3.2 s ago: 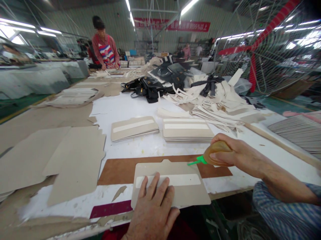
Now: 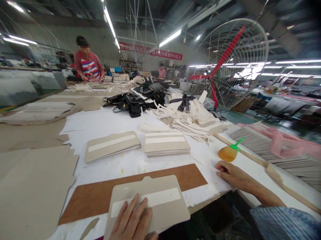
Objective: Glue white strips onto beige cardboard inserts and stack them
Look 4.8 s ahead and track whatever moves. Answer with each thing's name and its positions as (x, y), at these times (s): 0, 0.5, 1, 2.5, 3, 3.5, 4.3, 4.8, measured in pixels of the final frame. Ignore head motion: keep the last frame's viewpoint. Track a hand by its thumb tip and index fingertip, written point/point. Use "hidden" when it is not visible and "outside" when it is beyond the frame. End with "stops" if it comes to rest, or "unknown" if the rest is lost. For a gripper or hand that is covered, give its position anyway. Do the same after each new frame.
white strip: (208, 167) (168, 211) (153, 220) (150, 186) (150, 185) (150, 186) (146, 186) (147, 186)
left hand: (148, 227)/(149, 211) outside/(127, 204) (123, 221)/(125, 231) (113, 197)/(113, 209) (113, 197)/(113, 208) (114, 196)/(114, 209) (112, 197)/(110, 209) unknown
right hand: (216, 173)/(219, 174) (195, 211)/(199, 218) (178, 214)/(183, 223) unknown

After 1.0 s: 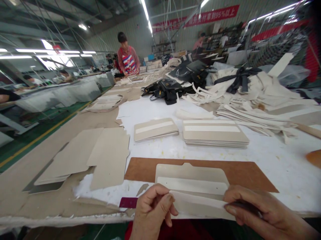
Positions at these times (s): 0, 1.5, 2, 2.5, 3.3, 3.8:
white strip: (201, 202) (192, 173) (192, 172) (191, 172) (185, 171) (186, 172)
left hand: (170, 191)/(170, 199) (156, 170)/(157, 179) (157, 170)/(157, 178) (157, 169)/(157, 179) (155, 170)/(154, 178) unknown

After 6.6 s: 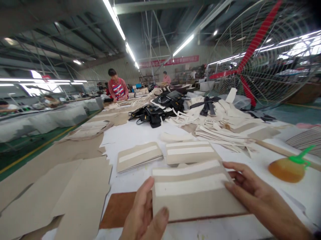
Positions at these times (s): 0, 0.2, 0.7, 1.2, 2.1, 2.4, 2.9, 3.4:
beige cardboard insert: (195, 190) (194, 156) (191, 153) stops
white strip: (188, 169) (191, 144) (188, 145) (184, 147) stops
beige cardboard insert: (139, 154) (139, 154) (139, 154) (139, 154) (141, 154) (135, 156) (151, 175) (183, 217)
left hand: (163, 196)/(156, 171) (174, 161)/(167, 148) (182, 167)/(173, 154) (125, 165)/(120, 157) unknown
right hand: (224, 179)/(221, 166) (215, 148)/(214, 143) (208, 151)/(209, 146) (193, 150)/(189, 144) (155, 149)/(158, 146) (151, 144)/(152, 141) (175, 176)/(179, 165) (226, 218)/(215, 191)

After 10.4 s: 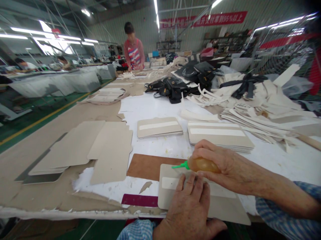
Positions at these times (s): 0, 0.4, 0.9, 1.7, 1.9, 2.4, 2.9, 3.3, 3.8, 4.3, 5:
glue bottle with green nozzle: (202, 165) (201, 166) (204, 165) (215, 164) (208, 163) (216, 163) (221, 163) (223, 164) (238, 163) (231, 164) (245, 165)
left hand: (232, 230)/(209, 183) (231, 229)/(212, 182) (231, 229)/(209, 183) (230, 228)/(208, 186) (229, 229)/(208, 184) (229, 228)/(208, 186) (227, 226)/(208, 186) (228, 226)/(208, 186) (228, 223)/(208, 185) stops
right hand: (198, 171)/(195, 169) (195, 172)/(193, 168) (197, 166)/(195, 167) (206, 163)/(207, 166) (201, 164)/(201, 166) (206, 163)/(207, 165) (210, 163)/(211, 164) (213, 164)/(215, 166) (226, 164)/(229, 165) (220, 164)/(221, 165) (232, 165)/(234, 166)

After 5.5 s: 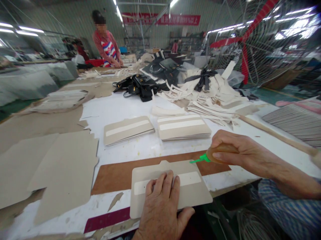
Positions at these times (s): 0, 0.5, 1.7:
glue bottle with green nozzle: (221, 153) (222, 152) (202, 154)
right hand: (211, 154)/(214, 154) (212, 152)/(216, 153) (194, 154)/(195, 153)

